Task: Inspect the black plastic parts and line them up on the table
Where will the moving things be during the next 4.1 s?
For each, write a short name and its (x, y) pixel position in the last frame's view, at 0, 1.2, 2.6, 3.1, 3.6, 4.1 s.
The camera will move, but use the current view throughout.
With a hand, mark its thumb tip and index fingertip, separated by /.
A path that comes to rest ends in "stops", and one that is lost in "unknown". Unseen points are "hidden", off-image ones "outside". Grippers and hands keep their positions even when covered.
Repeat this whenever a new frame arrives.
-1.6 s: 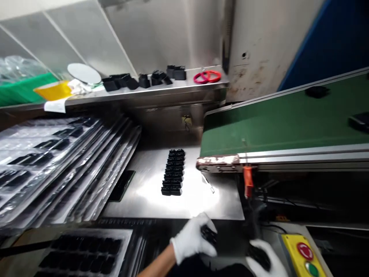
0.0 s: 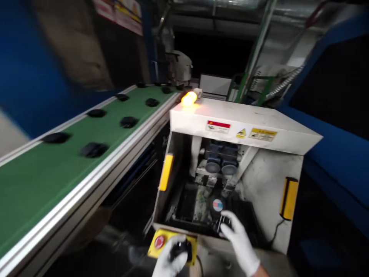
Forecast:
left hand: (186, 251)/(184, 240) (218, 176)/(216, 174) (176, 242)/(176, 248) outside unknown
right hand: (222, 225)/(222, 215) (204, 165)/(208, 172) unknown

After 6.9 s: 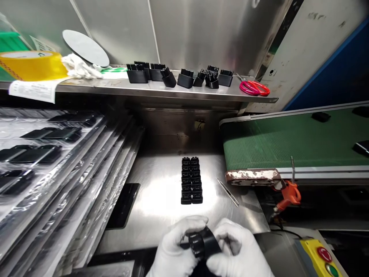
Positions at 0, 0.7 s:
black plastic housing: (204, 244) (196, 238)
left hand: (207, 248)/(202, 230) (200, 261)/(194, 214)
right hand: (209, 263)/(215, 257) (202, 264)/(208, 265)

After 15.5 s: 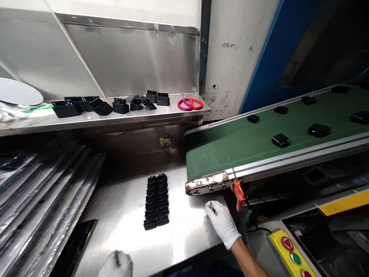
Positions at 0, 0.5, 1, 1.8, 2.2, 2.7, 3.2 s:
thin metal tool: (213, 209) (213, 203) (215, 191) (214, 192) (215, 194) (213, 207) (206, 217)
right hand: (208, 206)/(205, 209) (218, 204)/(214, 201) (220, 194)/(217, 191) (219, 193)/(217, 190) (218, 195)/(216, 192) (211, 202)/(209, 206) (209, 216)/(208, 209)

